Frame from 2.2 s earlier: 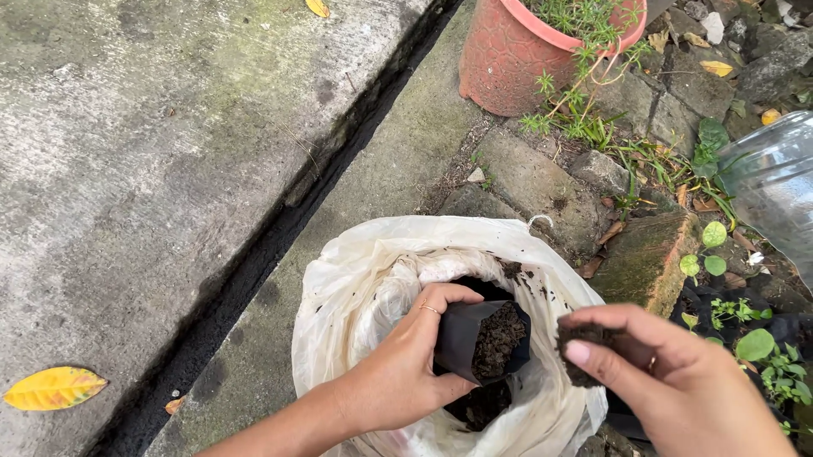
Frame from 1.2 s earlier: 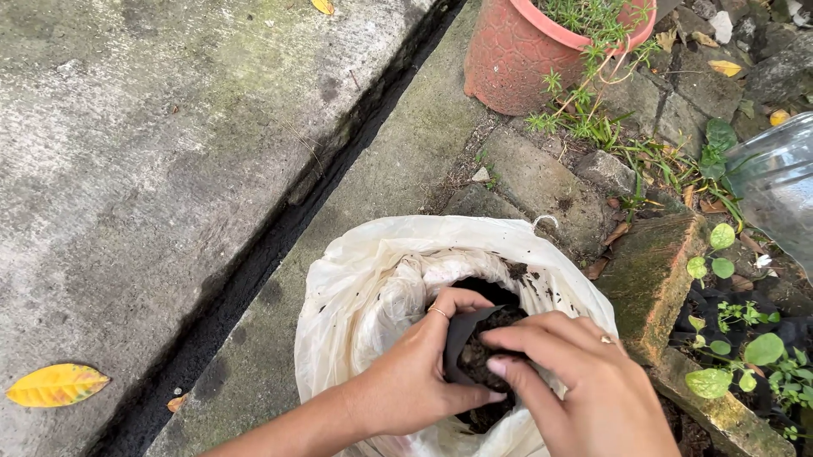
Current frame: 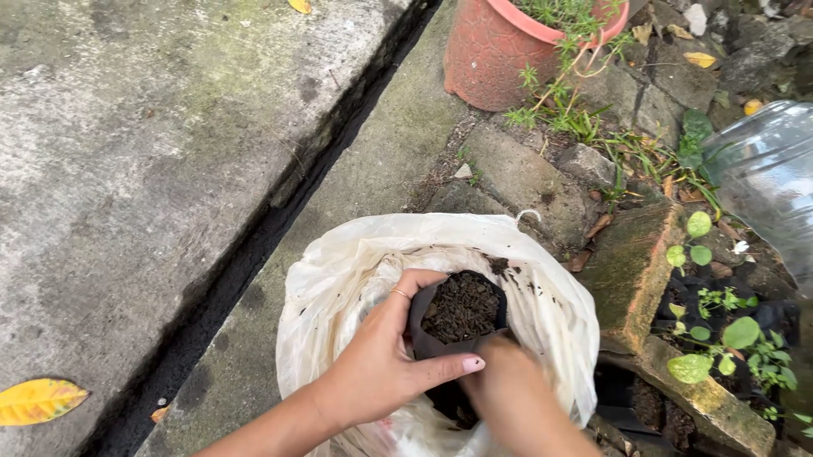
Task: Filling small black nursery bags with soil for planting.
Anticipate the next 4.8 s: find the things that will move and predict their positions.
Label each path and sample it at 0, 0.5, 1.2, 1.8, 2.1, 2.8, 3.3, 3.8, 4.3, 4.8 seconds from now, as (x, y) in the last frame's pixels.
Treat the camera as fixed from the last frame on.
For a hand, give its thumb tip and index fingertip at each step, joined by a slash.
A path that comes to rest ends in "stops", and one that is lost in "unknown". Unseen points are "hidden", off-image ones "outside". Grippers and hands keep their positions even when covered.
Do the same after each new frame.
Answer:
small black nursery bag: (457, 316) (461, 320) (474, 339) (462, 314) (465, 319) (487, 306) (546, 312) (670, 377) outside outside
left hand: (476, 365)/(453, 283) (476, 369)/(453, 287) (486, 394)/(470, 307) (480, 363)/(458, 282) (474, 365)/(467, 284) (494, 356)/(489, 286) (537, 364)/(533, 283) (671, 447)/(648, 341) outside outside
right hand: (463, 374)/(467, 365) (487, 364)/(490, 347) (531, 339)/(526, 308) (477, 343)/(489, 293) (465, 362)/(481, 298) (505, 346)/(515, 296) (548, 376)/(588, 276) (691, 455)/(696, 335) outside outside

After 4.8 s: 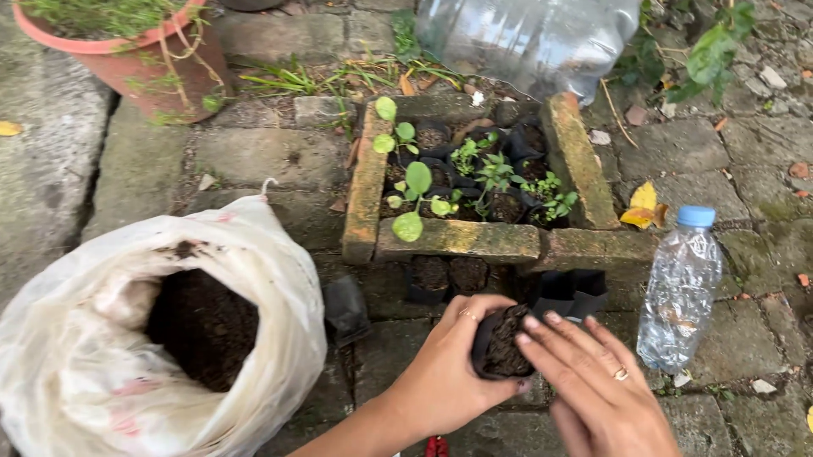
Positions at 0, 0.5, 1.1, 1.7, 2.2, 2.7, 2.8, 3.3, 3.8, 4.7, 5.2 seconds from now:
small black nursery bag: (504, 343) (530, 355) (520, 301) (514, 276) stops
small black nursery bag: (554, 294) (554, 294) (554, 294) (554, 294) (554, 294) (554, 294) (550, 296) (558, 305) (525, 330) (362, 295) (209, 270)
left hand: (525, 389)/(508, 304) (522, 390)/(509, 332) (516, 331)/(497, 306) (509, 308)/(489, 297) (500, 322)/(486, 298) (505, 341)/(492, 310) (510, 337)/(504, 311) (533, 326)/(536, 322) (498, 302)/(530, 308) (292, 260)/(340, 285) (95, 270)/(163, 273)
right hand: (560, 392)/(526, 337) (549, 392)/(545, 357) (543, 323)/(545, 314) (532, 297)/(537, 287) (525, 311)/(521, 270) (548, 299)/(554, 267) (556, 295)/(569, 271) (564, 312)/(575, 302) (554, 358)/(560, 336) (360, 404)/(357, 370) (127, 331)/(126, 297)

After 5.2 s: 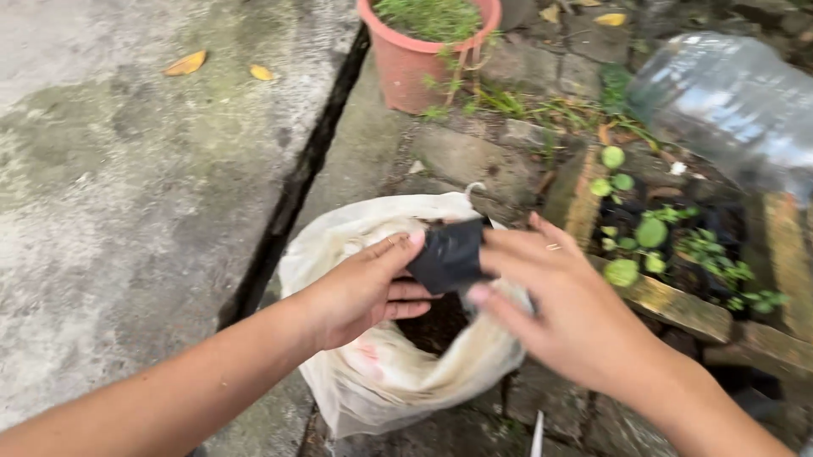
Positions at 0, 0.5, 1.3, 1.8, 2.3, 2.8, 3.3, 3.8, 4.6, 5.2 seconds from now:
small black nursery bag: (450, 255) (375, 204) (354, 207) (355, 207) (357, 226) (351, 243) (351, 245) (350, 249) (365, 286) (364, 283)
left hand: (415, 234)/(435, 249) (367, 210)/(399, 223) (355, 210)/(387, 224) (356, 211)/(389, 224) (359, 222)/(391, 231) (360, 237)/(387, 248) (358, 239)/(385, 249) (360, 243)/(387, 254) (381, 279)/(406, 280) (379, 276)/(404, 278)
right hand: (480, 299)/(471, 270) (433, 277)/(433, 255) (453, 263)/(453, 255) (433, 244)/(422, 230) (435, 296)/(415, 266) (448, 321)/(440, 282) (429, 359)/(420, 306) (454, 339)/(445, 293) (426, 338)/(424, 313) (453, 332)/(461, 311)

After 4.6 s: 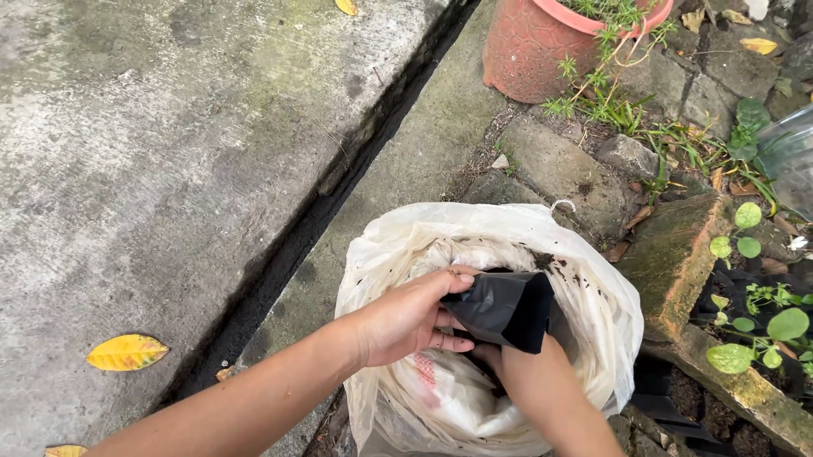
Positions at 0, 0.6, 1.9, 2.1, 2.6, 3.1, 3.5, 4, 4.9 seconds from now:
small black nursery bag: (502, 308) (499, 303) (497, 296) (497, 297) (504, 310) (502, 314) (504, 316) (513, 313) (521, 281)
left hand: (466, 279)/(487, 284) (463, 275)/(485, 281) (459, 274)/(479, 273) (458, 275)/(478, 271) (469, 285)/(495, 284) (475, 287)/(498, 301) (474, 293)/(503, 300) (483, 292)/(508, 300) (514, 334)/(508, 245)
right hand: (484, 349)/(484, 319) (512, 348)/(523, 325) (479, 359)/(480, 316) (484, 361)/(478, 340) (585, 347)/(585, 321) (542, 345)/(539, 297) (541, 345)/(557, 269) (569, 333)/(572, 272) (630, 289)/(625, 262)

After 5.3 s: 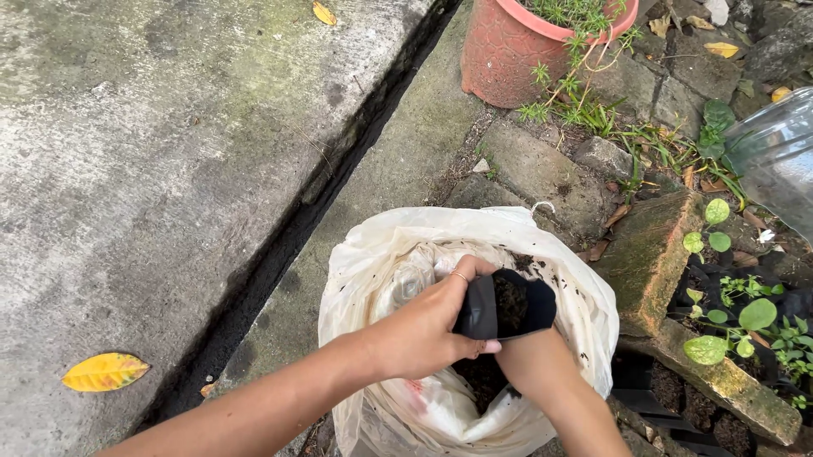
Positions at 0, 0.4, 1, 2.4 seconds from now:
small black nursery bag: (506, 306) (508, 298) (495, 314) (500, 323)
left hand: (493, 349)/(493, 276) (498, 344)/(501, 264) (481, 352)/(493, 282) (505, 376)/(509, 296)
right hand: (495, 333)/(490, 312) (464, 349)/(461, 326) (537, 338)/(539, 310) (515, 335)/(517, 323)

